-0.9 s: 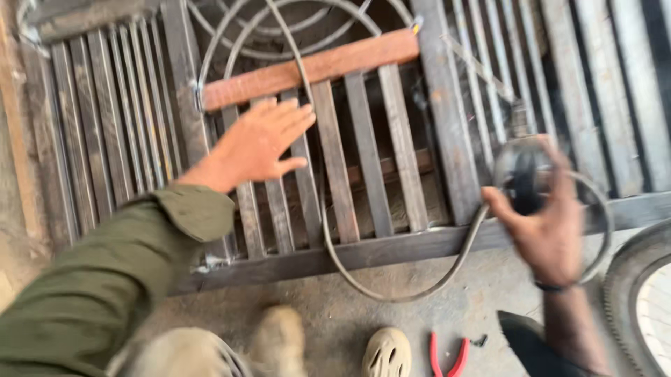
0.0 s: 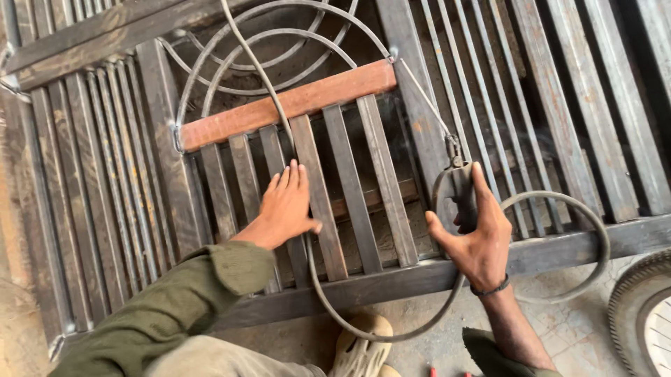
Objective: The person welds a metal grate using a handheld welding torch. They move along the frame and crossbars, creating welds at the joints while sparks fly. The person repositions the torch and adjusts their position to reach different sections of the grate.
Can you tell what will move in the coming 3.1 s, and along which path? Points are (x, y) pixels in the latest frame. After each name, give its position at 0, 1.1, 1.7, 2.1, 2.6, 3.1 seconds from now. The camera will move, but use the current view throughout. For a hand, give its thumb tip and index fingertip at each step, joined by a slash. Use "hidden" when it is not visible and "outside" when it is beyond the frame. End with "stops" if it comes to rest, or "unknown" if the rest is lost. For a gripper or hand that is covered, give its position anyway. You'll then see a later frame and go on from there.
black welding electrode holder with rod and cable: (458, 194) (453, 186) (449, 180) stops
left hand: (323, 232)/(303, 165) (347, 208)/(340, 132) (344, 191)/(337, 126) (340, 189)/(335, 125) (343, 188)/(336, 127) (343, 193)/(336, 121)
right hand: (430, 219)/(482, 165) (424, 211)/(470, 154) (421, 207)/(466, 148) stops

